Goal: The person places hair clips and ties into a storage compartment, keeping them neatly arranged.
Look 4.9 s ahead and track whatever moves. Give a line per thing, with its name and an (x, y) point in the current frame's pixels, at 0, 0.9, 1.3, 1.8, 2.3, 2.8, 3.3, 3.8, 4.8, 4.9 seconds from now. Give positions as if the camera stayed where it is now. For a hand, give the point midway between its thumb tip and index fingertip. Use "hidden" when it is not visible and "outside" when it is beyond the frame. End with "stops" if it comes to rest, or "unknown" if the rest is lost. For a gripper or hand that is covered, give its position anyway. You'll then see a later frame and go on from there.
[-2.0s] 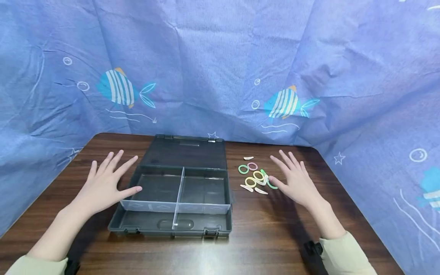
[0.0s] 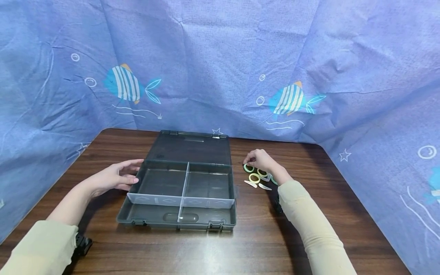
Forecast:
mint green hair tie: (249, 168) (238, 161) (228, 154) (212, 147) (191, 147) (172, 155) (158, 162) (150, 172) (146, 191) (145, 193)
right hand: (246, 165) (236, 158) (226, 151) (210, 143) (188, 142) (168, 150) (153, 157) (148, 167) (145, 186) (145, 187)

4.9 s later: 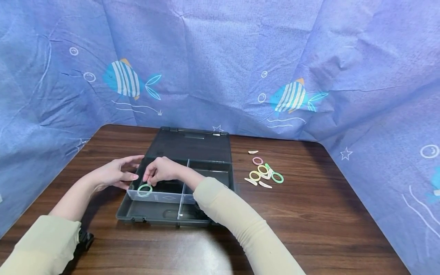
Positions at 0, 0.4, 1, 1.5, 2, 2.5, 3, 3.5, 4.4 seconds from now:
right hand: (145, 184) (147, 183) (158, 176) (173, 175) (197, 170) (229, 164) (251, 166) (258, 168) (254, 174)

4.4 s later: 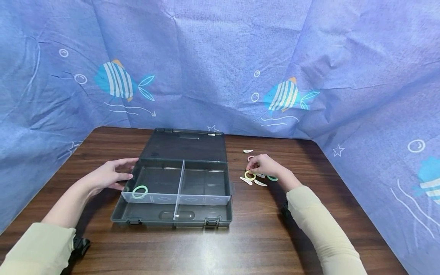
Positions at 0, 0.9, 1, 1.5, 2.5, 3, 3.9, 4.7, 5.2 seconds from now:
yellow hair tie: (250, 175) (248, 174) (247, 173) (240, 168) (207, 158) (187, 161) (163, 171) (156, 185) (155, 191)
right hand: (249, 173) (247, 170) (246, 169) (239, 165) (205, 153) (185, 156) (158, 166) (150, 181) (150, 187)

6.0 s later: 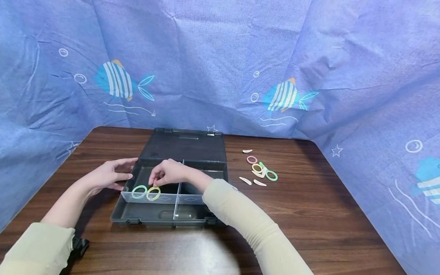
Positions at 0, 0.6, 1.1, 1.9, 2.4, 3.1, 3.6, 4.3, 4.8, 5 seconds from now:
right hand: (150, 186) (162, 171) (180, 167) (222, 157) (241, 161) (255, 165) (258, 166) (257, 166) (256, 165) (254, 163)

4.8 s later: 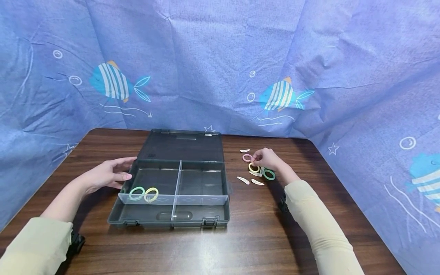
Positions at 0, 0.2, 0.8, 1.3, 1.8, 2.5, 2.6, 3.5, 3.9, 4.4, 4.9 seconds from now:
yellow hair tie: (254, 167) (253, 165) (246, 159) (236, 156) (220, 157) (193, 162) (188, 162) (168, 182) (168, 185) (167, 190) (169, 194)
right hand: (254, 165) (252, 163) (245, 156) (235, 152) (218, 152) (190, 156) (185, 157) (162, 179) (161, 183) (160, 188) (160, 192)

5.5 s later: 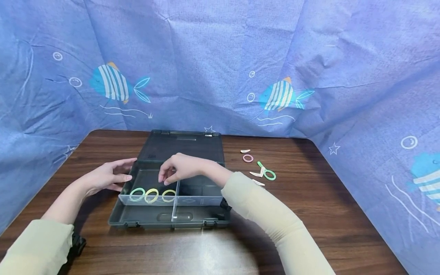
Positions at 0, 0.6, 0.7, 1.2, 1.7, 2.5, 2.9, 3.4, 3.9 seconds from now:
right hand: (161, 184) (189, 169) (195, 167) (225, 165) (241, 167) (258, 171) (267, 173) (271, 174) (267, 171)

